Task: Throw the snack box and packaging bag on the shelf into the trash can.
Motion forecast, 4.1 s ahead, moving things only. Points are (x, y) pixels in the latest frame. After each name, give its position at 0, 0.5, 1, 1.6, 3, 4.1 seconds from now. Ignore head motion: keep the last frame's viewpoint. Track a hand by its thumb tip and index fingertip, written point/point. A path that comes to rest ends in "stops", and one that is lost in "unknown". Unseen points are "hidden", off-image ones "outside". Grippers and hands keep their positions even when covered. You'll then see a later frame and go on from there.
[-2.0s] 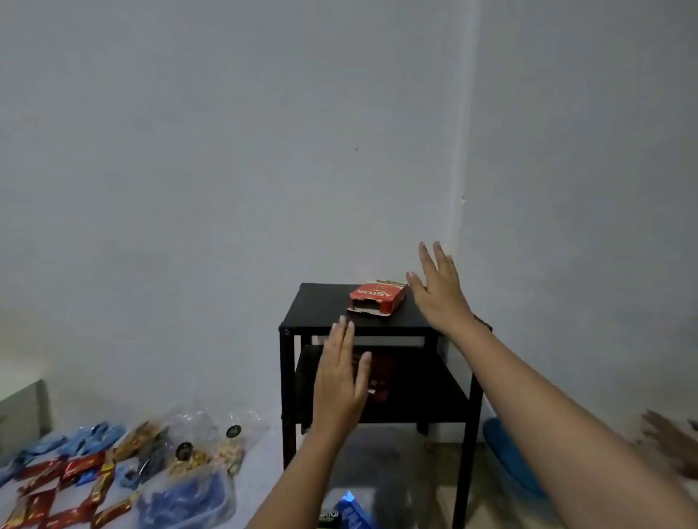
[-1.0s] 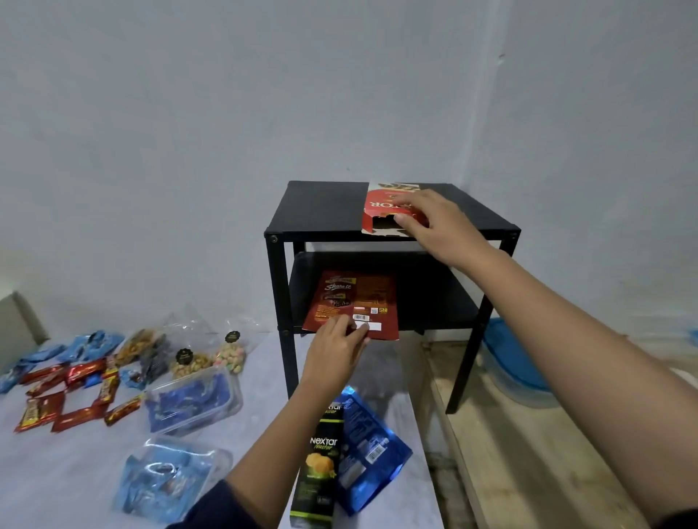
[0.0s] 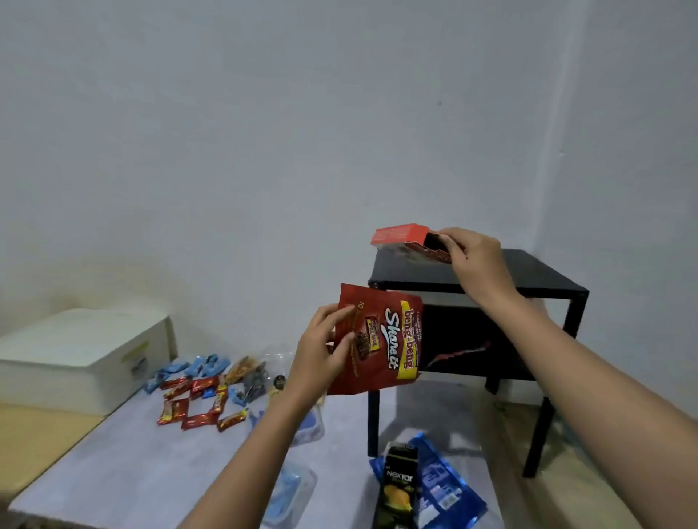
red snack box: (410, 241) (59, 358) outside outside outside hidden
dark red Share-it pouch: (376, 339) outside outside outside hidden hidden
left hand: (351, 331)/(357, 306) (19, 444)/(21, 409) outside unknown
right hand: (443, 236)/(432, 238) (126, 346)/(115, 342) outside outside outside outside

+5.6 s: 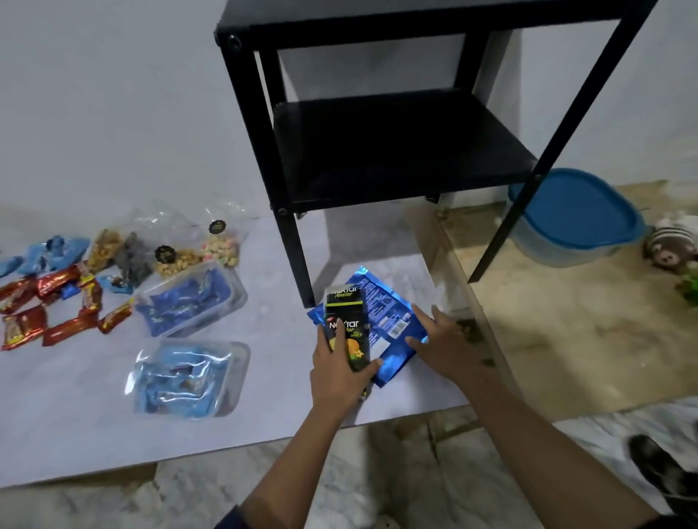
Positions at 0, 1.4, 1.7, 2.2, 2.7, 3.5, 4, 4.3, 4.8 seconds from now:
black Nextar snack box: (348, 333) outside outside hidden hidden outside outside outside outside
blue Kalpa pouch: (381, 322) outside outside outside hidden outside outside outside outside
left hand: (382, 356)/(339, 317) outside outside unknown
right hand: (404, 336)/(414, 310) outside outside outside unknown

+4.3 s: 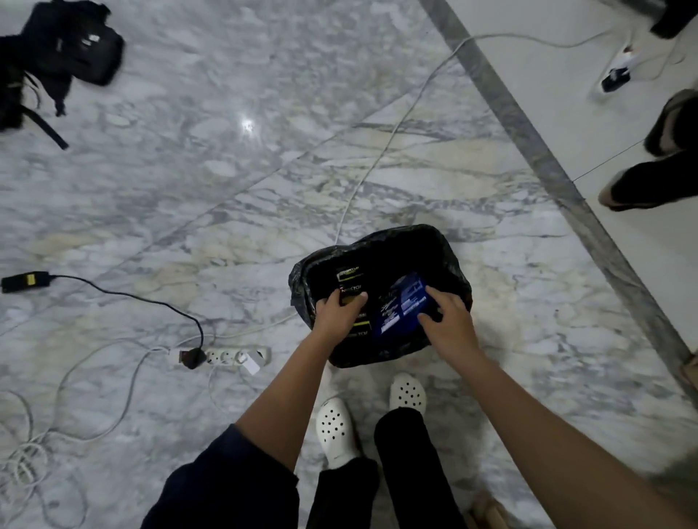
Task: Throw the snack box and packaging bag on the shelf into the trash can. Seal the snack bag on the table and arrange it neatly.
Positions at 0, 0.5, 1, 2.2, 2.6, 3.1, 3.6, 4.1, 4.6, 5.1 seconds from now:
black Nextar snack box: (351, 300) (407, 376) hidden hidden hidden hidden hidden hidden hidden hidden
blue Kalpa pouch: (401, 308) (470, 413) hidden hidden hidden hidden hidden hidden hidden hidden
left hand: (364, 291)/(337, 287) (556, 114)/(439, 81) unknown
right hand: (420, 310)/(427, 282) (681, 184)/(670, 113) unknown

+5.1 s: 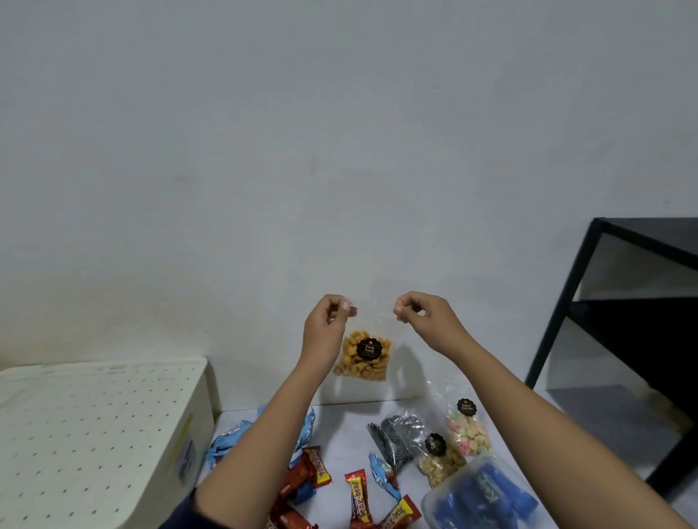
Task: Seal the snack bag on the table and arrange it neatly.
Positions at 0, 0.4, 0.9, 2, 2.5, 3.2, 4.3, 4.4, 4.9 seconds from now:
clear bag of orange snacks: (365, 349) (361, 367) (359, 375) (360, 359) (357, 361) (354, 364) (355, 376) (356, 381) (353, 389)
left hand: (347, 302)/(352, 307) (354, 310)/(358, 316) (357, 321)/(362, 326) (345, 309)/(347, 311) (347, 309)/(351, 311) (348, 313)/(354, 315) (350, 329)/(353, 330) (348, 332)/(350, 334) (344, 341)/(349, 343)
right hand: (398, 308)/(397, 315) (370, 320)/(372, 327) (365, 324)/(374, 334) (388, 312)/(392, 320) (377, 317)/(381, 323) (363, 320)/(365, 325) (362, 332)/(363, 336) (361, 333)/(363, 338) (354, 342)/(356, 349)

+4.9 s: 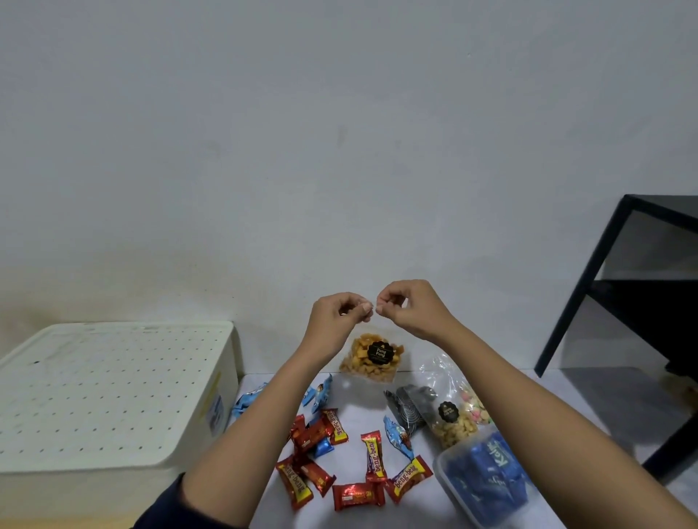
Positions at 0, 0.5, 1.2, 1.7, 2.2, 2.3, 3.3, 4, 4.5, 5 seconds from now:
clear bag of orange snacks: (374, 351) (381, 390) outside outside outside outside outside (400, 521) (439, 405) (535, 378)
left hand: (366, 307)/(372, 309) (367, 347)/(371, 350) (390, 521)/(381, 518) outside outside outside outside outside/(376, 465) (453, 405)/(413, 356) (525, 381)/(511, 337)
right hand: (377, 308)/(379, 314) (419, 356)/(413, 358) outside outside outside outside outside (441, 514)/(428, 494) (475, 387)/(472, 372) (569, 348)/(574, 341)

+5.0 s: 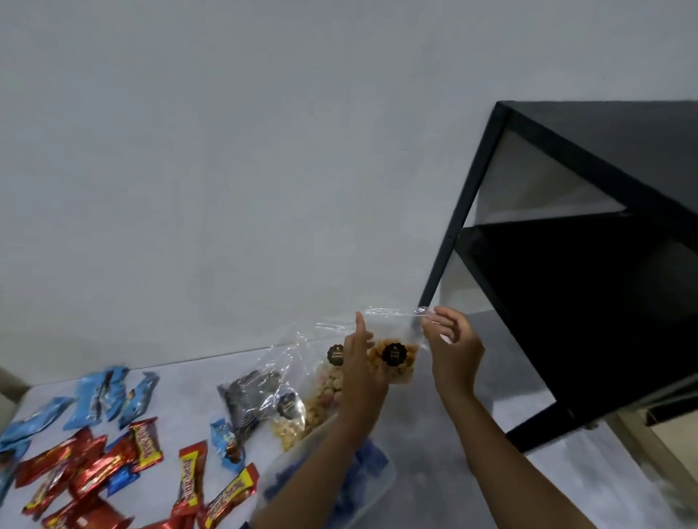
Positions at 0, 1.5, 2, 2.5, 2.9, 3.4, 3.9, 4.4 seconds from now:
clear bag of pastel snacks: (333, 373) (327, 371) (284, 359) outside outside outside outside outside
left hand: (374, 362)/(357, 312) (314, 364)/(308, 338) (265, 348)/(262, 323) (140, 520)/(135, 510) outside outside outside outside
right hand: (425, 318)/(432, 309) (343, 374)/(349, 351) (305, 355)/(321, 333) (214, 500)/(213, 509) outside outside outside outside

